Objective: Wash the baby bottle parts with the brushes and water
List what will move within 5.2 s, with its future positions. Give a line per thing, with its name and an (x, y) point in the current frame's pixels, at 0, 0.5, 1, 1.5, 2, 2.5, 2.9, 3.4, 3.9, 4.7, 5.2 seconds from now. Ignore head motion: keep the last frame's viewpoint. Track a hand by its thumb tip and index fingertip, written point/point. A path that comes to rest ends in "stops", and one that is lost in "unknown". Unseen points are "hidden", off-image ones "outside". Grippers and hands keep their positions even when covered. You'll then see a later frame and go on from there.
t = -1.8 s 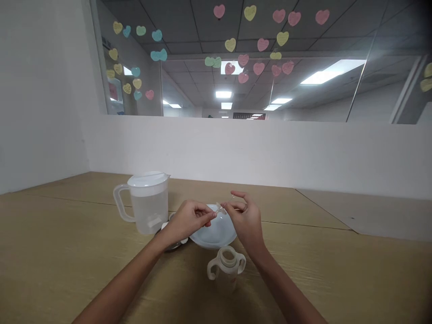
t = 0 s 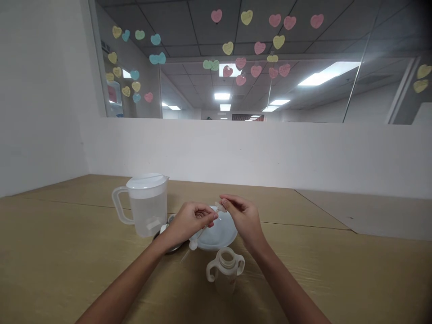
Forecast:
clear weighted bottle straw: (207, 224) (213, 223) (216, 222) (215, 224) (210, 221) (207, 220) (206, 219) (207, 221) (206, 220) stops
thin wire straw brush: (203, 231) (229, 209) (242, 201) (245, 201) (242, 202) (236, 198) (236, 199) (236, 200) (236, 202) (230, 204) (223, 208)
right hand: (222, 199)/(220, 197) (247, 187)/(248, 182) (258, 183)/(261, 178) (266, 182)/(270, 178) (263, 182)/(266, 180) (247, 188)/(260, 178) (245, 189)/(260, 180) (244, 190)/(259, 181) (243, 190)/(258, 182) (237, 194)/(252, 185) (228, 197)/(240, 188)

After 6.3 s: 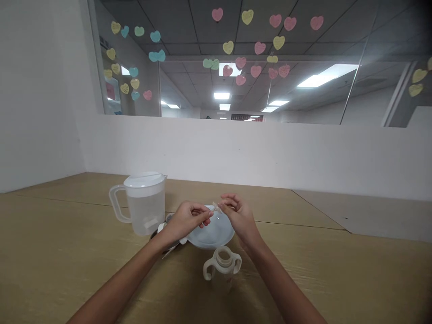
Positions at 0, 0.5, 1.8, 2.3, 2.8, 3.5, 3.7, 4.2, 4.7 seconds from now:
clear weighted bottle straw: (205, 217) (208, 223) (200, 209) (207, 215) (204, 223) (203, 234) (208, 234) (211, 228) (209, 224)
thin wire straw brush: (194, 228) (241, 203) (213, 225) stops
left hand: (216, 214)/(214, 221) (217, 220)/(213, 228) (207, 203)/(207, 207) (213, 212)/(213, 215) (208, 219)/(208, 222) (204, 234)/(206, 234) (209, 234)/(210, 234) (216, 229)/(217, 229) (211, 221)/(211, 224)
right hand: (219, 203)/(222, 197) (256, 188)/(267, 187) (236, 206)/(236, 203) (217, 205)/(216, 196) (226, 199)/(224, 193) (230, 199)/(226, 194) stops

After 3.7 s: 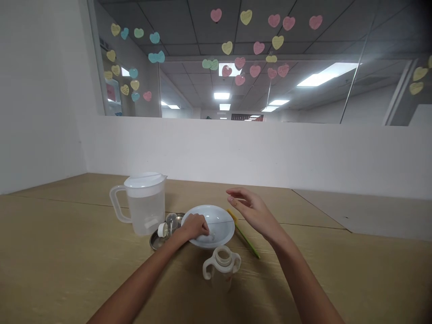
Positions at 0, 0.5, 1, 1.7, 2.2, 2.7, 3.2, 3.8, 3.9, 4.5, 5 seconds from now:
clear weighted bottle straw: (208, 233) (210, 227) (208, 223) (217, 217) (224, 233) (224, 254) (220, 262) (224, 264) stops
bottle nipple with white collar: (163, 230) (163, 230) (163, 230) (163, 230) (163, 230) (163, 232) (162, 233) (177, 219) (188, 209) (215, 215) (211, 215)
left hand: (208, 233)/(210, 233) (216, 228)/(216, 228) (211, 221)/(211, 223) (219, 212)/(220, 219) (226, 223)/(228, 231) (194, 221)/(194, 215) (170, 232)/(171, 225) (171, 217)/(183, 212) (183, 210)/(195, 208) (212, 221)/(215, 188) (223, 231)/(220, 204)
right hand: (229, 197)/(226, 193) (231, 197)/(227, 193) (229, 198)/(225, 195) (216, 209)/(216, 196) (223, 220)/(220, 203) (225, 253)/(221, 238) (224, 264)/(220, 246) (221, 242)/(222, 226) (220, 222)/(221, 215) (221, 201)/(224, 220) (221, 201)/(224, 221)

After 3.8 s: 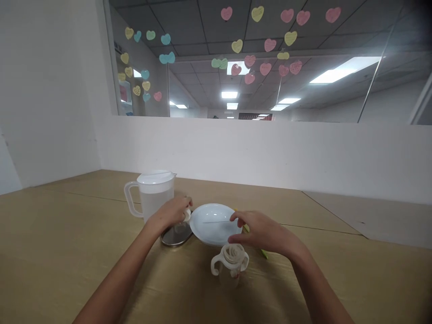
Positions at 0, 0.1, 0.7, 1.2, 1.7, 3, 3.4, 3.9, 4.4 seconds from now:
bottle nipple with white collar: (186, 214) (198, 205) (227, 210) (223, 210) (221, 213) (222, 212) (222, 217) (237, 219) (241, 247)
left hand: (181, 213)/(192, 208) (193, 206)/(204, 204) (222, 217)/(225, 185) (233, 227)/(230, 201) (228, 235)/(226, 205) (229, 229)/(233, 200) (228, 235)/(237, 212) (229, 259)/(237, 212) (228, 276)/(239, 249)
right hand: (230, 238)/(230, 223) (230, 218)/(230, 213) (231, 198)/(234, 217) (231, 198)/(234, 218) (231, 199)/(233, 221) (230, 205)/(242, 222) (229, 205)/(244, 224) (239, 211)/(242, 216) (244, 240)/(240, 243)

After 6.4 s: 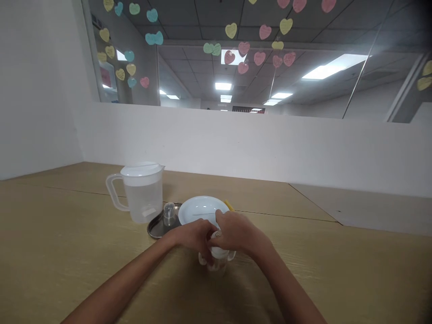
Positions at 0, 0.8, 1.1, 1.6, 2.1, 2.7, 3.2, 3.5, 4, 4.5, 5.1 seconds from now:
clear dome bottle cap: (169, 214) (169, 214) (169, 214) (169, 214) (165, 219) (216, 209) (225, 227) (223, 231) (222, 234) (219, 237) (219, 238)
right hand: (213, 242)/(218, 228) (215, 247)/(213, 231) (214, 242)/(216, 231) (211, 232)/(225, 226) (221, 221)/(231, 221) (221, 220)/(222, 205) (223, 241)/(219, 224) (224, 249)/(222, 236) (224, 253)/(221, 230) (223, 257)/(219, 230) (218, 251)/(220, 231)

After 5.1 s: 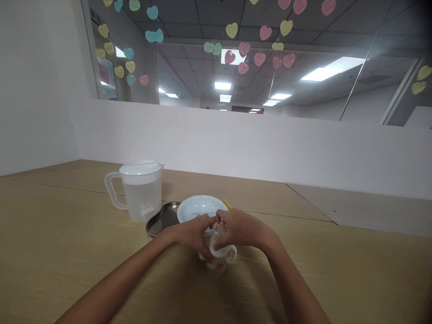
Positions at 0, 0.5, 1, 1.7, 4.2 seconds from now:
clear dome bottle cap: (219, 236) (220, 235) (221, 233) (213, 217) (198, 215)
left hand: (212, 268)/(225, 230) (213, 269)/(220, 239) (212, 268)/(220, 239) (210, 272)/(215, 248) (211, 268)/(218, 246)
right hand: (217, 249)/(219, 230) (218, 244)/(217, 238) (226, 243)/(215, 233) (210, 225)/(210, 213) (228, 233)/(217, 239)

